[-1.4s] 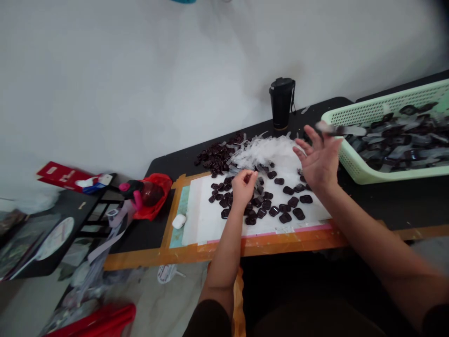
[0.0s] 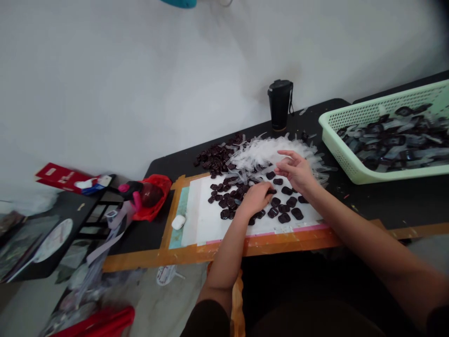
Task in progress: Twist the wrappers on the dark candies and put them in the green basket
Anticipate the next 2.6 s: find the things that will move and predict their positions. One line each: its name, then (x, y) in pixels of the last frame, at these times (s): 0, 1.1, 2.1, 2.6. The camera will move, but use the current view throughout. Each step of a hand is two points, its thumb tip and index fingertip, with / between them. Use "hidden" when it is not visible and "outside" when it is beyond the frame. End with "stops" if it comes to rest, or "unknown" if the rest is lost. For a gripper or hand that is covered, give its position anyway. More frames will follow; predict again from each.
dark candy: (271, 191) (262, 181) (265, 183) hidden
left hand: (272, 195)/(274, 189) (263, 176)/(263, 177) (271, 188)/(274, 183) (257, 279)/(258, 268)
right hand: (278, 165)/(281, 159) (268, 173)/(263, 168) (274, 169)/(272, 167) (272, 171)/(271, 170)

